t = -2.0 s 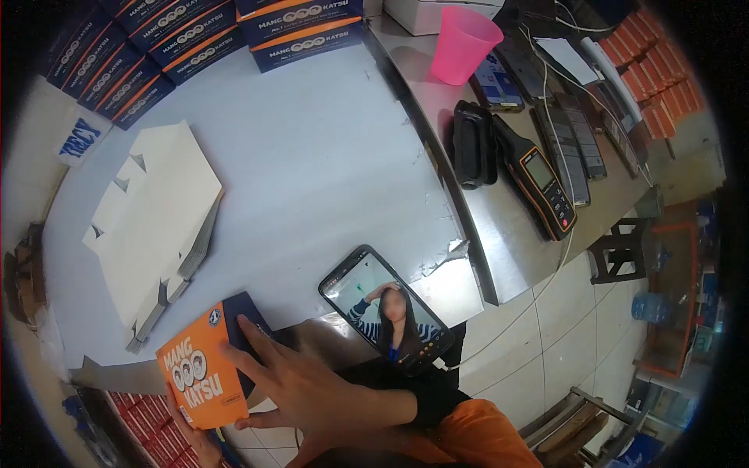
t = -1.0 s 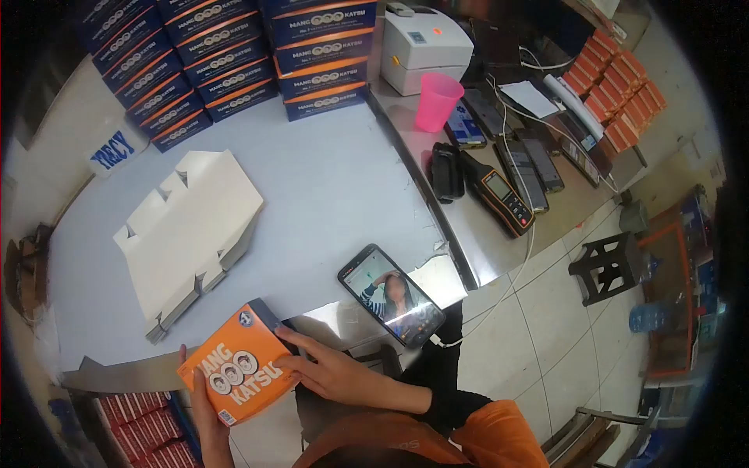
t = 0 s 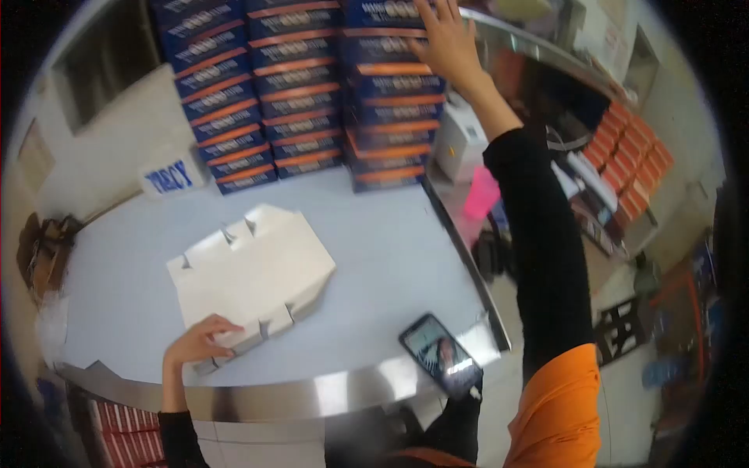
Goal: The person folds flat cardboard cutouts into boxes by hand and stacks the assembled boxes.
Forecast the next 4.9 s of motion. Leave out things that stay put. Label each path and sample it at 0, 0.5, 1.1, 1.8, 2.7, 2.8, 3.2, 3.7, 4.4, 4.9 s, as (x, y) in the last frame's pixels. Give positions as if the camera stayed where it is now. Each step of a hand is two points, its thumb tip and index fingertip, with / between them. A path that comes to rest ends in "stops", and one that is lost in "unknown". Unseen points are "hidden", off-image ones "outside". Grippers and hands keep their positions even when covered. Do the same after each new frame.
orange and navy cardboard box: (252, 275) (244, 267) (319, 390) (303, 397) (310, 384) (314, 382) (282, 393) (210, 389) outside outside
left hand: (234, 357)/(241, 330) (174, 286)/(178, 294) (285, 462)/(283, 458) (279, 464)/(269, 462) (240, 450)/(239, 443) (244, 460)/(245, 449) outside (141, 461)/(142, 447) outside outside
right hand: (413, 38)/outside (379, 463)/(365, 458) (362, 416)/(359, 376) (345, 457)/(328, 430) (358, 428)/(356, 415) (357, 444)/(356, 433) outside (348, 382)/(320, 371) (366, 465)/(355, 451) outside

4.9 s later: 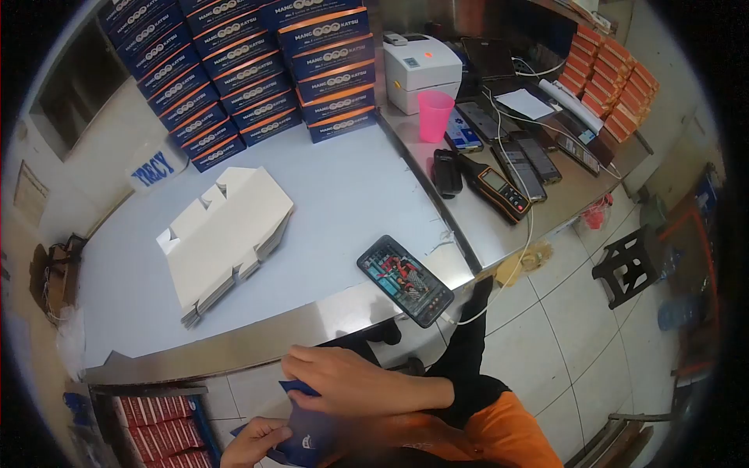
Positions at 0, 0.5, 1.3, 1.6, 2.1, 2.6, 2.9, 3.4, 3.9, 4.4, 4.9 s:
orange and navy cardboard box: (302, 431) (294, 404) (240, 308) (272, 300) (275, 314) (264, 309) (274, 310) (275, 312) (274, 229) outside outside
left hand: (283, 432)/(291, 434) (253, 424)/(244, 409) (223, 368)/(215, 366) (240, 358)/(227, 349) (234, 357)/(227, 340) (248, 348)/(216, 322) (255, 359)/(228, 326) (260, 360)/(240, 330) (260, 335)/(212, 269) (208, 288)/(211, 260) (205, 299)/(212, 280)
right hand: (294, 412)/(292, 392) (326, 416)/(332, 409) (288, 386)/(289, 378) (283, 384)/(269, 366) (319, 292)/(301, 260) (311, 298)/(297, 255) (313, 326)/(308, 284) (328, 323)/(325, 306) (319, 244)/(286, 237) outside (259, 113)/(217, 80)

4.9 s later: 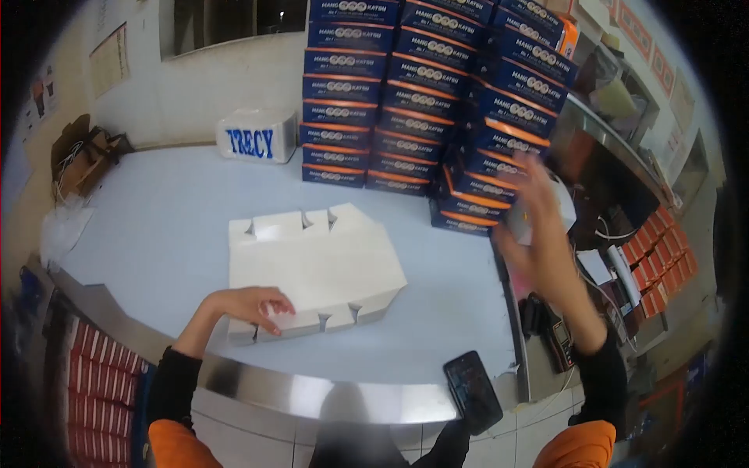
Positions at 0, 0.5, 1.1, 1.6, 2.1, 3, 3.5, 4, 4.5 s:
orange and navy cardboard box: (314, 267) (316, 272) (381, 419) (397, 432) (374, 435) (394, 415) (314, 396) (371, 425) (342, 428)
left hand: (279, 333)/(292, 314) (273, 284)/(269, 290) outside/(333, 465) (344, 459)/(342, 461) (355, 465)/outside outside/(324, 443) (235, 455)/(224, 433) (366, 466)/outside (372, 465)/(364, 461)
right hand: (506, 231)/(508, 178) outside/(379, 452) (423, 438)/(451, 405) outside/(455, 461) outside/(403, 453) (433, 463)/(430, 456) (427, 390)/(405, 370) (433, 458)/(437, 433) (410, 459)/(422, 452)

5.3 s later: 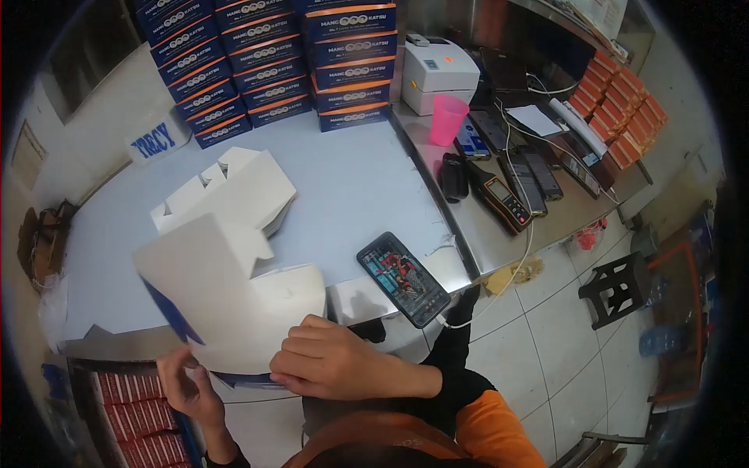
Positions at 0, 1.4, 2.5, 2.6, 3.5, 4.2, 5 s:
orange and navy cardboard box: (234, 304) (266, 300) (273, 304) (271, 301) outside hidden hidden
orange and navy cardboard box: (232, 193) (232, 193) (232, 193) (232, 193) (232, 193) (221, 214) (193, 191)
left hand: (195, 362)/(185, 351) (236, 334)/(208, 308) (256, 351)/(237, 319) (260, 349)/(236, 308) (202, 279)/(196, 265) (202, 282)/(201, 261) (152, 241)/(153, 243)
right hand: (276, 375)/(285, 368) (315, 279)/(305, 235) (327, 320)/(326, 306) (326, 327)/(319, 306) unknown

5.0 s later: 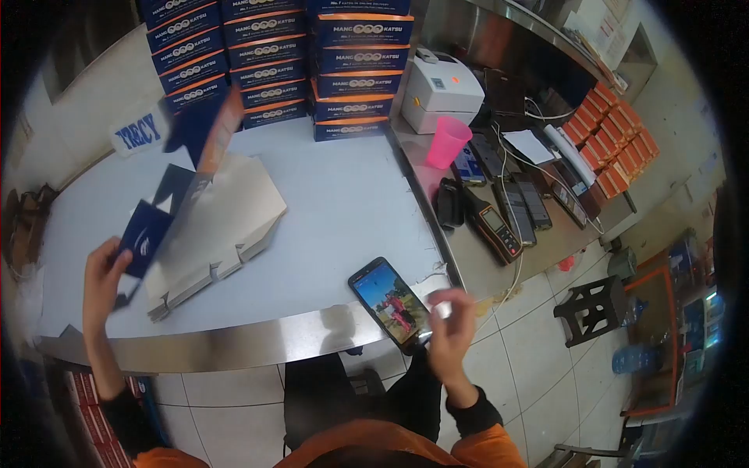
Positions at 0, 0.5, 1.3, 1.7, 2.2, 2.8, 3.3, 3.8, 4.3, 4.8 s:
orange and navy cardboard box: (178, 199) (270, 329) (245, 366) (239, 346) (247, 319) (180, 353) (213, 364) (221, 373) (242, 347) (237, 319)
left hand: (133, 257)/(134, 257) (228, 398)/(227, 398) (196, 422)/(210, 420) (211, 405)/(203, 400) (230, 407)/(224, 400) (111, 406)/(93, 363) (243, 430)/(237, 419) (256, 419)/(251, 425) (244, 419)/(229, 410) (182, 368)/(189, 373)
right hand: (424, 312)/(434, 293) (296, 371)/(288, 335) (277, 397)/(261, 374) (280, 404)/(265, 383) (285, 400)/(271, 384) (278, 309)/(258, 320) (292, 363)/(265, 306) (309, 422)/(309, 410) (290, 389)/(297, 378) (300, 367)/(308, 365)

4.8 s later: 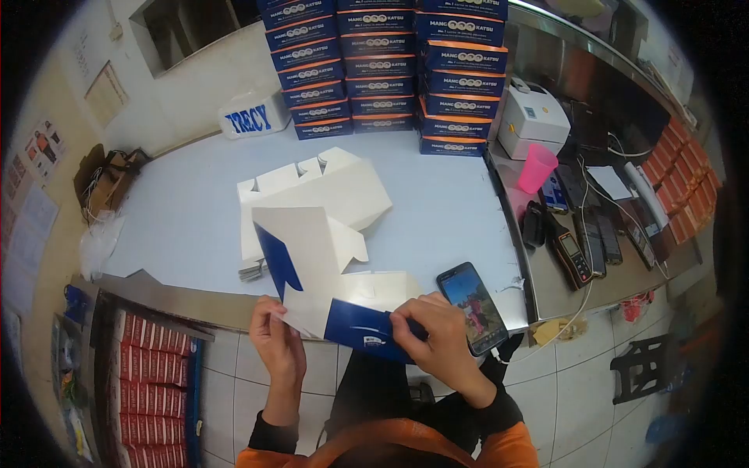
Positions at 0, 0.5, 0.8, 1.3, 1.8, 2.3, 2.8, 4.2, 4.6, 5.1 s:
orange and navy cardboard box: (334, 287) (381, 268) (373, 289) (398, 274) (428, 240) (391, 244) (356, 256) outside hidden hidden
orange and navy cardboard box blank: (316, 190) (316, 190) (316, 190) (316, 190) (316, 190) (316, 190) (316, 190) (292, 199) (280, 178) (371, 290)
left hand: (277, 309)/(282, 315) (321, 308)/(304, 288) (291, 301)/(291, 287) (318, 315)/(303, 290) (327, 341)/(310, 303) (318, 344)/(318, 310) (336, 333)/(319, 274) (272, 255)/(281, 243) (234, 202)/(235, 208) (301, 349)/(299, 351)
right hand: (391, 324)/(398, 323) (351, 356)/(346, 335) (426, 277)/(447, 239) (418, 286)/(417, 244) (409, 342)/(417, 290) (403, 342)/(407, 314) (395, 349)/(394, 306) outside (352, 347)/(331, 323) (371, 326)/(382, 290)

